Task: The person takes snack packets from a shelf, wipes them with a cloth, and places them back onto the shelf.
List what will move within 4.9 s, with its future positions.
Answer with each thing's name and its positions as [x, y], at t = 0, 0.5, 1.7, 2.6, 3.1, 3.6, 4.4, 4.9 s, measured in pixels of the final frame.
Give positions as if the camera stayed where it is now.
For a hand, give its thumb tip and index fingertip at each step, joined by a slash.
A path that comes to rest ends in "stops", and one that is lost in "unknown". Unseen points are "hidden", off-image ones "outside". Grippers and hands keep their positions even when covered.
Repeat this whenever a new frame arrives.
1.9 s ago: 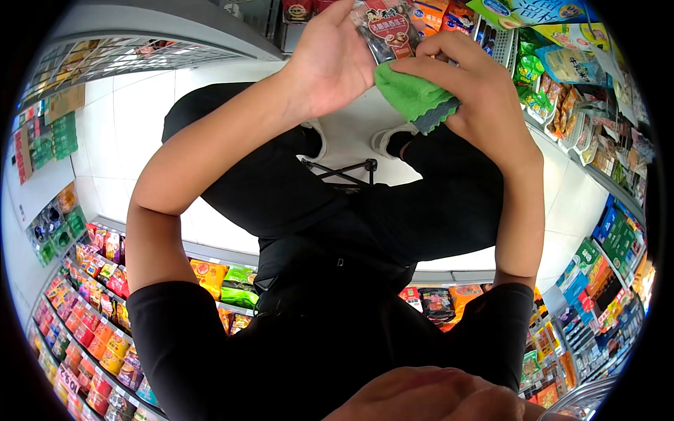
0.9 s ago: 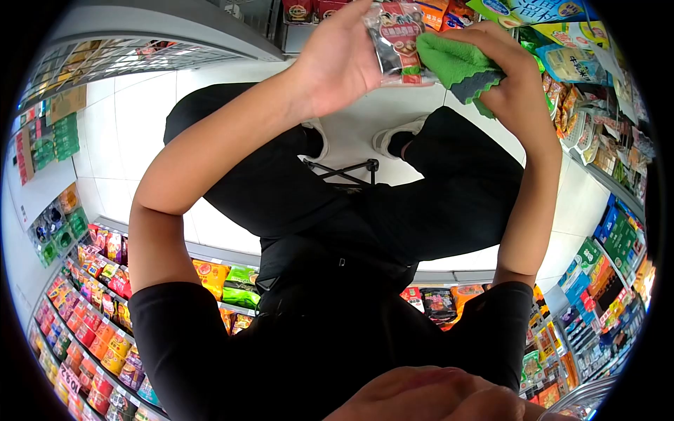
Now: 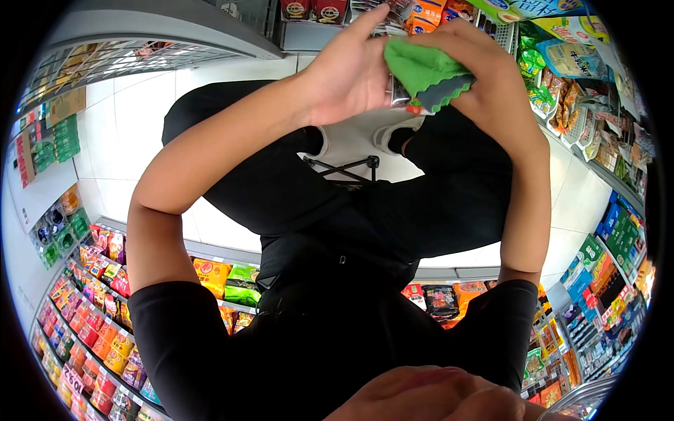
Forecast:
green and grey cloth: [427, 74] [438, 72] [466, 56] [449, 64] [448, 62] [434, 69] [429, 72] [418, 84]
clear seed packet with red label: [400, 89] [392, 47] [410, 50] [400, 63] [408, 88] [401, 95] [399, 86] [398, 48]
left hand: [390, 6]/[439, 42] outside/[432, 25] [410, 31]/[420, 29] [413, 57]/[420, 42] [421, 75]/[433, 61] [419, 73]/[432, 57] [401, 25]/[431, 42] [391, 26]/[414, 40]
right hand: [438, 80]/[412, 39] [447, 78]/[422, 39] [466, 56]/[462, 21] [463, 69]/[441, 29] [460, 68]/[442, 31] [452, 74]/[429, 34] [438, 77]/[420, 43] [437, 84]/[411, 54]

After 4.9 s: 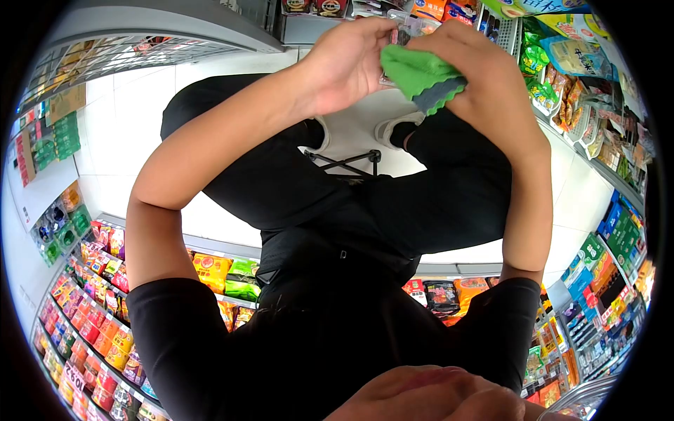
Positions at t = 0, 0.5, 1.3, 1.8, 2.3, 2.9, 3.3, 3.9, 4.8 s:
green and grey cloth: [421, 77] [407, 90] [432, 111] [442, 110] [452, 82] [471, 69] [474, 68] [480, 62] [501, 71]
clear seed packet with red label: [400, 40] [394, 44] [392, 108] [390, 111] [364, 37] [364, 35] [363, 33] [368, 32] hidden
left hand: [393, 18]/[417, 33] [380, 18]/[408, 27] [404, 98]/[410, 99] [400, 121]/[397, 106] [357, 46]/[357, 30] [352, 40]/[357, 26] [357, 50]/[359, 35] [366, 43]/[362, 32] [388, 44]/[388, 26]
right hand: [440, 77]/[414, 46] [437, 87]/[405, 59] [454, 110]/[431, 90] [461, 114]/[441, 88] [476, 88]/[449, 58] [483, 80]/[478, 67] [485, 79]/[480, 64] [489, 74]/[482, 59] [502, 61]/[506, 54]

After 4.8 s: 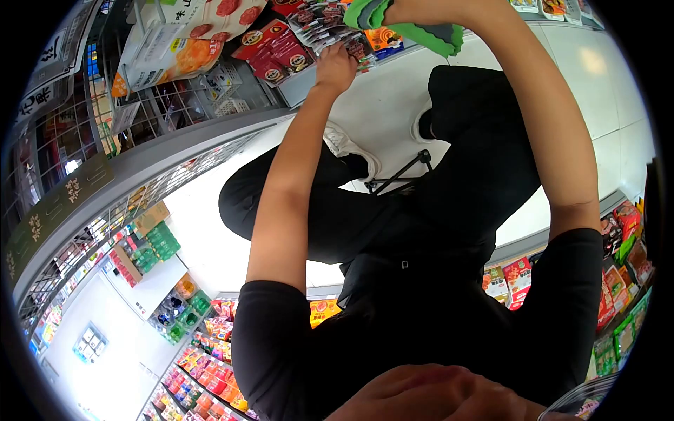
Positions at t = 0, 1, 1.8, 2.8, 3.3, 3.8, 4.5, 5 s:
green and grey cloth: [395, 23] [348, 33] [339, 19] [301, 41] [293, 65] [337, 30] [304, 60] [302, 60]
clear seed packet with red label: [339, 42] [287, 48] [271, 39] [286, 57] [284, 85] [264, 87] [277, 90] [302, 97]
left hand: [353, 60]/[343, 46] [241, 44]/[238, 30] [263, 46]/[272, 24] [299, 62]/[285, 21] [294, 105]/[270, 47] [273, 129]/[247, 59] [283, 117]/[263, 58] [308, 120]/[296, 66]
right hand: [382, 16]/[386, 4] [315, 11]/outside outside [305, 41]/[265, 26] [298, 66]/[255, 43] [317, 30]/outside [311, 59]/[272, 39] [310, 66]/[268, 45]

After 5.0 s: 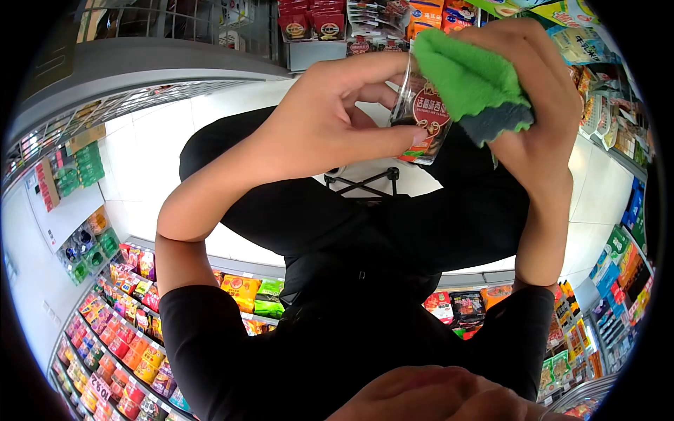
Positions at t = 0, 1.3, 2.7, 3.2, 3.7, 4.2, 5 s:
green and grey cloth: [472, 84] [441, 115] [450, 100] [467, 82] [452, 106] [456, 106] [456, 103]
clear seed packet with red label: [425, 107] [410, 58] [397, 55] [416, 86] [396, 62] [387, 45] [391, 57]
left hand: [418, 137]/[439, 71] [379, 42]/[404, 36] [360, 26]/[391, 19] [393, 57]/[414, 48] [357, 29]/[387, 31] [339, 15]/[376, 18] [346, 23]/[377, 28]
right hand: [464, 91]/[457, 39] [445, 118]/[421, 73] [458, 107]/[431, 62] [481, 87]/[455, 42] [466, 112]/[437, 66] [470, 114]/[439, 67] [474, 102]/[445, 61]

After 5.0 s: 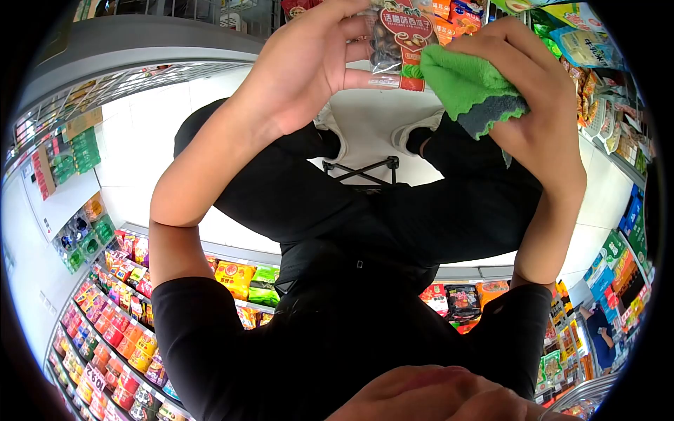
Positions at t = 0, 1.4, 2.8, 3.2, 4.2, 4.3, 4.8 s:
green and grey cloth: [470, 88] [477, 103] [507, 45] [476, 67] [481, 52] [474, 62] [473, 63]
clear seed packet with red label: [402, 38] [388, 24] [413, 62] [409, 58] [408, 54] [406, 54] [407, 64]
left hand: [357, 1]/[389, 8] outside [395, 40]/[411, 25] [388, 45]/[406, 32] [418, 66]/[429, 30] [420, 64]/[432, 22] [425, 67]/[435, 31]
right hand: [487, 90]/[460, 45] [476, 106]/[455, 51] [489, 44]/[490, 7] [462, 75]/[461, 24] [479, 66]/[471, 14] [466, 60]/[460, 24] [459, 75]/[457, 20]

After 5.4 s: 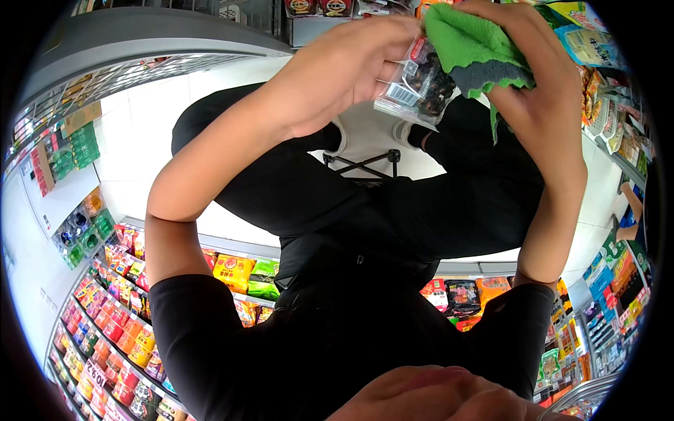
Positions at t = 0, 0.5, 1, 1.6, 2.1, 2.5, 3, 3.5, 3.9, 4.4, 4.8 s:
green and grey cloth: [476, 49] [452, 74] [418, 106] [423, 112] [432, 110] [457, 88] [458, 84] [467, 71] [478, 54] [474, 63] [493, 49]
clear seed packet with red label: [419, 76] [410, 62] [409, 35] [417, 34] [425, 32] [417, 26] [408, 26] [404, 27] [419, 61] [432, 121] [393, 98]
left hand: [412, 33]/[438, 37] [396, 13]/[430, 30] [387, 22]/[408, 18] [401, 15]/[417, 18] [410, 47]/[415, 33] [401, 40]/[407, 29] [394, 28]/[403, 18] [393, 27]/[405, 11] [415, 58]/[424, 55] [424, 115]/[432, 116] [397, 82]/[398, 91]
right hand: [469, 64]/[467, 8] [471, 87]/[433, 36] [435, 107]/[401, 65] [437, 115]/[404, 75] [443, 112]/[414, 74] [470, 92]/[438, 47] [472, 90]/[439, 47] [494, 81]/[451, 34] [485, 71]/[467, 21] [492, 79]/[469, 34] [511, 66]/[492, 24]

